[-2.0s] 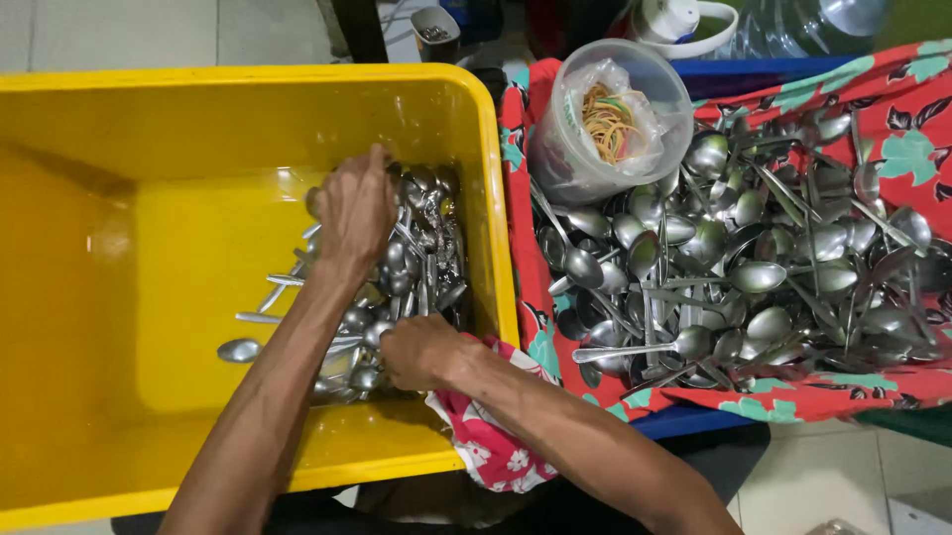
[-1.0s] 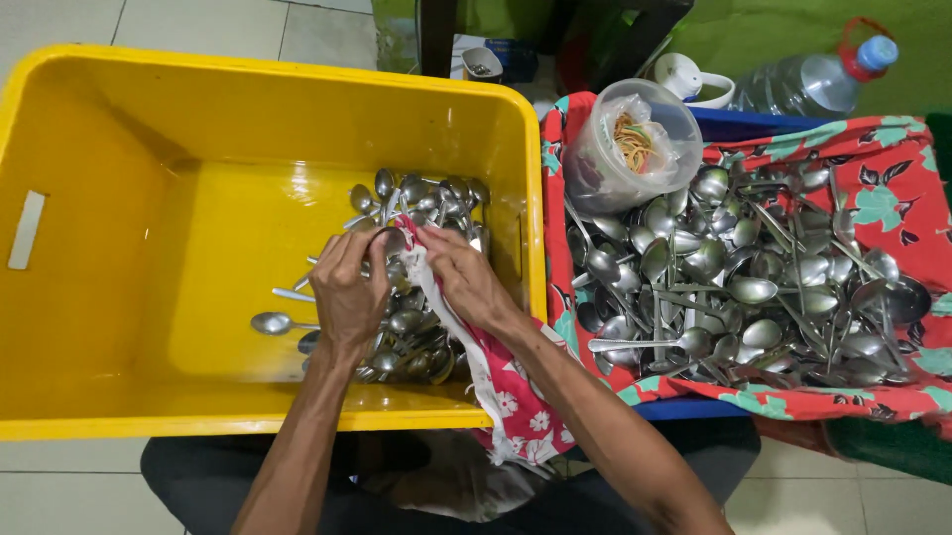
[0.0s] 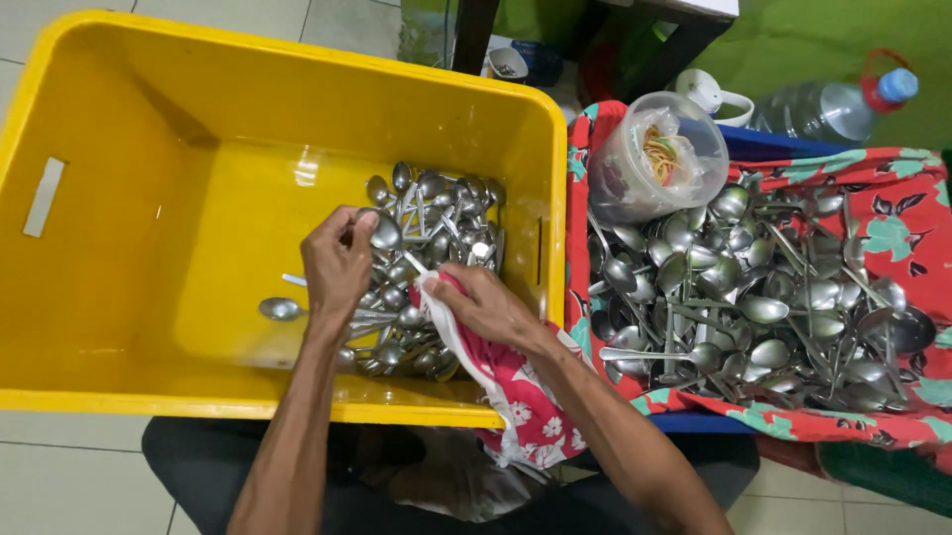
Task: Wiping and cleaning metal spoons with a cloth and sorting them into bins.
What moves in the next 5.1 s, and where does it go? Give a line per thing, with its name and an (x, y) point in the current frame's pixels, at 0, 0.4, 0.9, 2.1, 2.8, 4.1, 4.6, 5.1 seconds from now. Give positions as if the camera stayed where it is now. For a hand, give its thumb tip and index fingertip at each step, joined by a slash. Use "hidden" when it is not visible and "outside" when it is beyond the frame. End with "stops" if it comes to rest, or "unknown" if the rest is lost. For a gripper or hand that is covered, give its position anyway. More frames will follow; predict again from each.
pink and white floral cloth: (509, 379) (510, 381) (518, 375) (520, 400) (512, 376) (521, 389) (520, 402) (516, 390)
metal spoon: (409, 257) (435, 209) (475, 174) (435, 272) (407, 265) (445, 278) (428, 268) (435, 285)
left hand: (369, 218)/(373, 232) (387, 223)/(390, 227) (486, 326)/(464, 364) (425, 295)/(439, 310) (401, 297)/(416, 293) (453, 309)/(447, 294) (425, 307)/(435, 305) (408, 267)/(390, 260)
right hand: (434, 296)/(446, 309) (459, 261)/(461, 277) (483, 235)/(476, 244) (441, 263)/(441, 260) (480, 228)/(484, 212) (445, 247)/(464, 269) (433, 277)/(429, 277) (440, 269)/(431, 258)

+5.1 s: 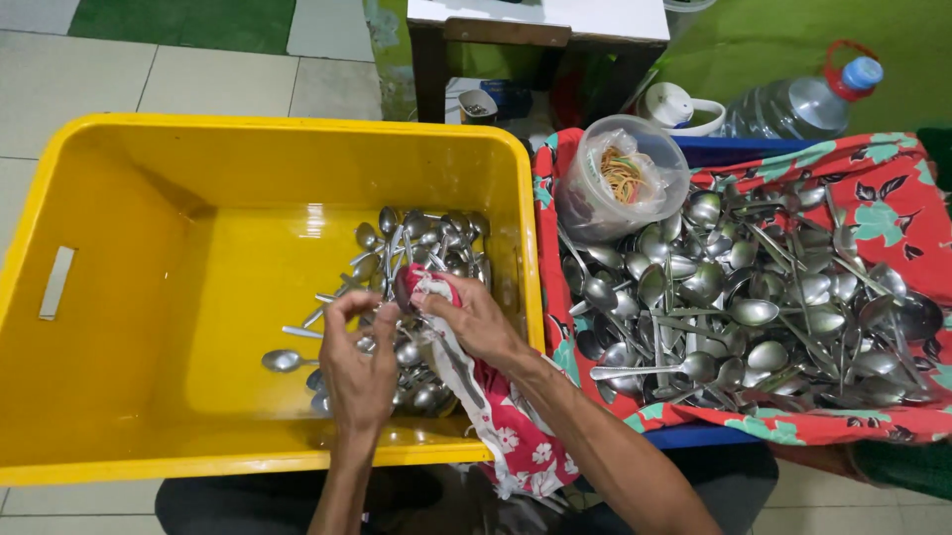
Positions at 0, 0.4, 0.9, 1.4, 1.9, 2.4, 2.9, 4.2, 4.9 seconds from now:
pink and white floral cloth: (503, 409) (507, 410) (493, 406) (511, 423) (504, 408) (497, 412) (506, 348) (519, 355) (545, 375)
metal spoon: (415, 315) (416, 338) (370, 303) (360, 317) (414, 343) hidden hidden hidden hidden
left hand: (385, 301)/(372, 296) (362, 273)/(394, 240) (315, 236)/(358, 245) (333, 255)/(372, 249) (373, 281)/(406, 271) (494, 179)/(474, 113) (476, 353)/(488, 343) (426, 340)/(463, 337) (483, 381)/(508, 351)
right hand: (419, 300)/(409, 290) (424, 283)/(408, 299) (403, 333)/(413, 358) (419, 300)/(405, 262) (440, 267)/(429, 250) (436, 326)/(431, 316) (513, 253)/(471, 225) (593, 301)/(587, 320) (642, 292)/(627, 304)

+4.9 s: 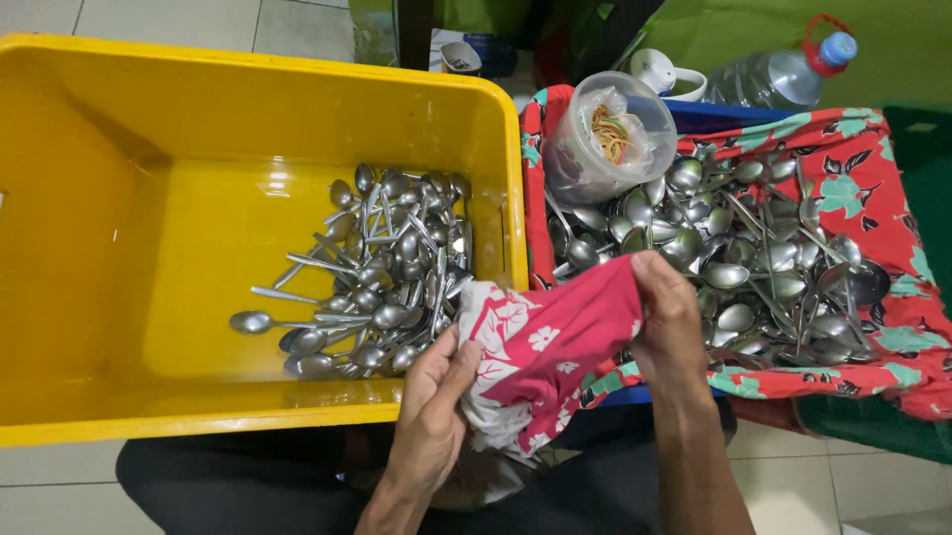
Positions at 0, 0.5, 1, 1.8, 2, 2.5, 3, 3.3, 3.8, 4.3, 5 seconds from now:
pink and white floral cloth: (538, 345) (519, 355) (588, 369) (533, 308) (532, 302) (533, 334) (535, 350) (532, 342) (516, 350) (494, 343) (493, 352)
metal spoon: hidden hidden hidden hidden hidden hidden (375, 243) (357, 249) (309, 265) (391, 277) (371, 252)
left hand: (477, 351)/(502, 321) (485, 333)/(505, 323) (573, 406)/(579, 368) (568, 436)/(560, 403) (452, 332)/(461, 317) (461, 338)/(457, 347) (335, 251)/(340, 262) (318, 263)/(326, 268) (229, 270)/(242, 275) (333, 240)/(341, 253) (338, 208)/(343, 227)
right hand: (635, 262)/(620, 274) (558, 344)/(541, 317) (624, 398)/(627, 340) (486, 207)/(495, 176) (507, 196)/(499, 177) (478, 209)/(478, 209) (473, 205)/(475, 176) (388, 244)/(380, 215) (418, 236)/(414, 216) (406, 254)/(418, 253) (395, 279)/(386, 272)

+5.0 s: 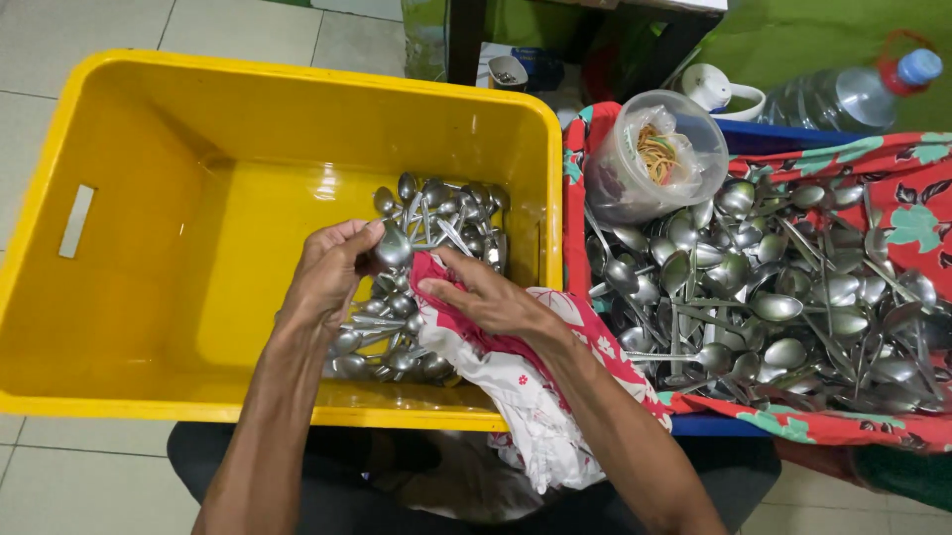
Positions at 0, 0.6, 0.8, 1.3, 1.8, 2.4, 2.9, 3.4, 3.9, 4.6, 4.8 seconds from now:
pink and white floral cloth: (524, 372) (528, 372) (531, 371) (533, 371) (550, 379) (546, 376) (554, 355) (548, 349) (537, 367) (572, 351) (569, 362)
metal spoon: (408, 263) (387, 261) (381, 259) (397, 224) (381, 247) (432, 296) (422, 281) (426, 293) (443, 280) (423, 287) (417, 279)
left hand: (379, 218)/(383, 237) (344, 211)/(350, 221) (331, 211)/(339, 218) (410, 230)/(444, 219) (373, 267)/(402, 266) (432, 316)/(446, 324) (410, 316)/(427, 317) (418, 314)/(438, 321) (440, 305)/(458, 328) (369, 228)/(424, 221) (394, 232)/(413, 219)
right hand: (429, 292)/(421, 284) (437, 300)/(437, 297) (442, 297)/(443, 304) (442, 272)/(444, 281) (465, 248)/(472, 215) (443, 248)/(435, 230) (433, 283)/(430, 269) (450, 234)/(457, 229) (424, 277)/(427, 302) (428, 273)/(429, 246) (426, 292)/(403, 271)

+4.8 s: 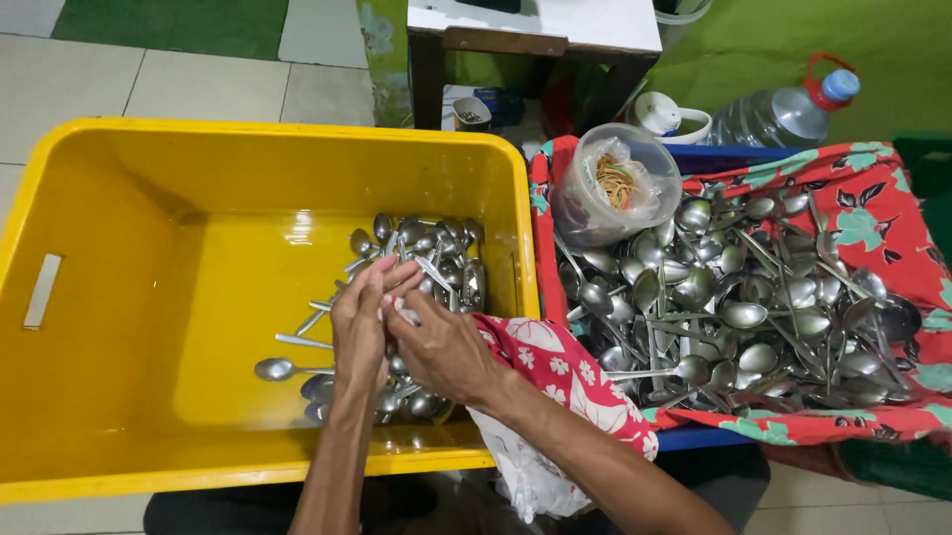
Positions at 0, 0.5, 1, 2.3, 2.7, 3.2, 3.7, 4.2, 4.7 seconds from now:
pink and white floral cloth: (550, 386) (515, 399) (512, 404) (544, 399) (525, 361) (522, 338) (532, 355) (537, 366) (527, 372)
metal spoon: (396, 317) (379, 298) (336, 284) hidden hidden hidden hidden hidden hidden
left hand: (371, 273)/(389, 258) (352, 237)/(377, 237) (336, 274)/(361, 260) (516, 237)/(523, 185) (401, 281)/(401, 274) (433, 262)/(441, 257) (447, 283)/(450, 279) (428, 278)/(424, 277) (381, 302)/(392, 304)
right hand: (406, 329)/(383, 310) (403, 320)/(392, 341) (406, 343)/(397, 374) (447, 309)/(459, 302) (489, 229)/(490, 229) (515, 211)/(512, 218) (513, 220)/(510, 222) (520, 222)/(519, 224) (470, 248)/(472, 227)

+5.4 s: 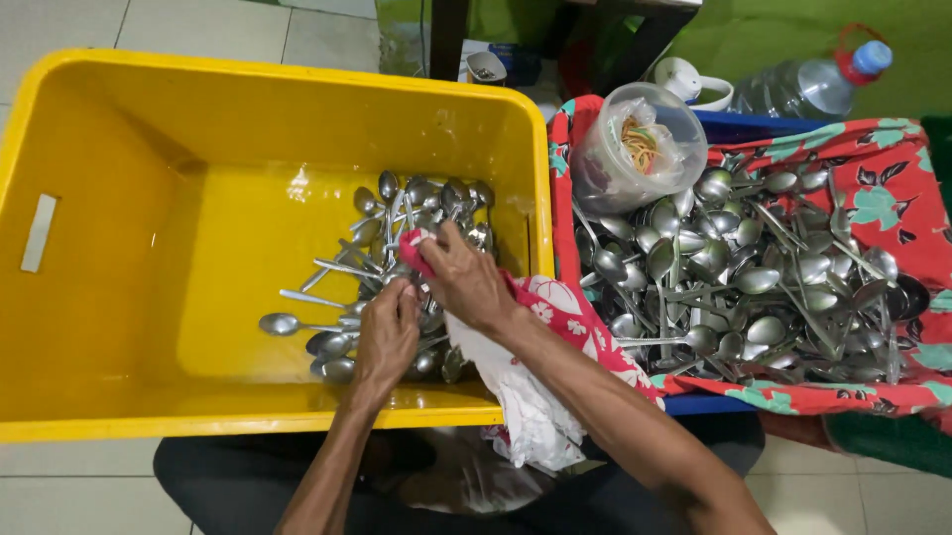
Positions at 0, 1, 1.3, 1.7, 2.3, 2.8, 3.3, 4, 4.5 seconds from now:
pink and white floral cloth: (528, 364) (525, 363) (527, 356) (528, 355) (510, 333) (515, 317) (506, 341) (527, 342) (514, 341)
metal spoon: (412, 276) (408, 279) (390, 291) (407, 278) (381, 264) (369, 251) (401, 248) (462, 269) (469, 254)
left hand: (409, 292)/(420, 306) (401, 293)/(416, 297) (398, 297)/(411, 304) (405, 292)/(421, 302) (401, 278)/(410, 296) (389, 267)/(391, 293) (454, 280)/(421, 299) (496, 309)/(476, 300) (467, 298)/(475, 284)
right hand: (427, 265)/(425, 253) (417, 259)/(405, 239) (422, 262)/(408, 246) (438, 237)/(430, 218) (490, 214)/(473, 224) (577, 205)/(533, 222) (537, 266)/(485, 270) (570, 292)/(521, 259) (519, 287)/(497, 271)

